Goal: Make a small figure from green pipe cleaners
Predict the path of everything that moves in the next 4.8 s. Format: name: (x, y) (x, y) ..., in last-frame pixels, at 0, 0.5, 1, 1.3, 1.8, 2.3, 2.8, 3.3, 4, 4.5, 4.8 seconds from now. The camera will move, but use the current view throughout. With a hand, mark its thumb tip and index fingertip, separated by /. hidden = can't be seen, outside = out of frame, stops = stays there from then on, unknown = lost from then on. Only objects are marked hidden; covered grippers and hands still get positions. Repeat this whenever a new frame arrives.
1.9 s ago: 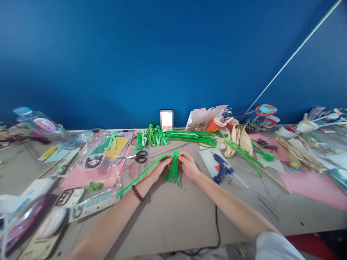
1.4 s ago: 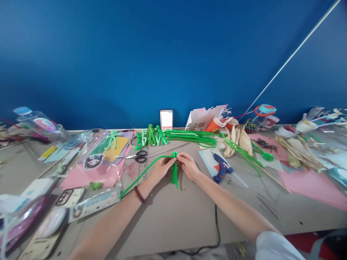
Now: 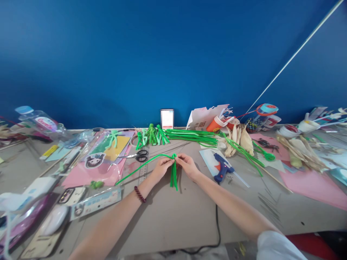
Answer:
left hand: (176, 160)/(176, 165) (176, 160)/(177, 164) (176, 160)/(176, 166) (176, 159)/(177, 165) (176, 160)/(175, 166) (176, 160)/(177, 164) (171, 156)/(172, 153) (174, 159)/(173, 159) stops

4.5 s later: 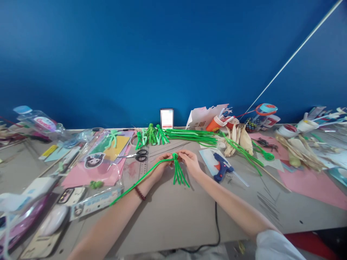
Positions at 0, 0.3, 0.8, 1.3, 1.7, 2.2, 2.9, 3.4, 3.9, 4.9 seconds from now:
right hand: (179, 154)/(177, 154) (179, 154)/(179, 158) (175, 157)/(178, 155) (176, 156)/(177, 156) (175, 159)/(177, 157) (176, 157)/(177, 157) (174, 160)/(176, 159) (174, 159)/(175, 160) (174, 160)/(176, 161) (176, 158)/(176, 158)

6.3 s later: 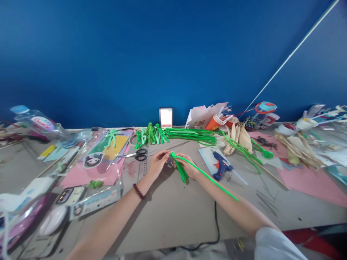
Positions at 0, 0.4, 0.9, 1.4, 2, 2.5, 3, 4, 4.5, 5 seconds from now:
left hand: (170, 154)/(170, 154) (170, 154)/(171, 156) (172, 155)/(172, 156) (171, 154)/(172, 156) (174, 157)/(174, 159) (176, 158)/(175, 159) (177, 160)/(174, 162) (176, 159)/(174, 162) (173, 158)/(174, 160) (173, 158)/(173, 161)

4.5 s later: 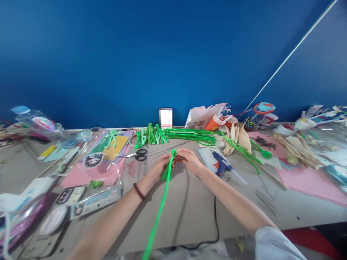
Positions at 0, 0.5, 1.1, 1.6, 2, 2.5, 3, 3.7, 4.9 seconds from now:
green pipe cleaner figure with long stem: (174, 155) (174, 155) (174, 155) (168, 145) (163, 143) (172, 151) (171, 154) stops
left hand: (173, 158)/(174, 159) (173, 158)/(173, 161) (174, 158)/(177, 162) (168, 149)/(170, 154) (161, 149)/(163, 148) (169, 156)/(172, 154) stops
right hand: (178, 152)/(178, 155) (178, 153)/(176, 156) (178, 151)/(177, 152) (178, 152)/(174, 150) (178, 154)/(175, 150) (175, 154)/(175, 155) (175, 155)/(175, 158) (174, 157)/(177, 160) (172, 157)/(173, 156)

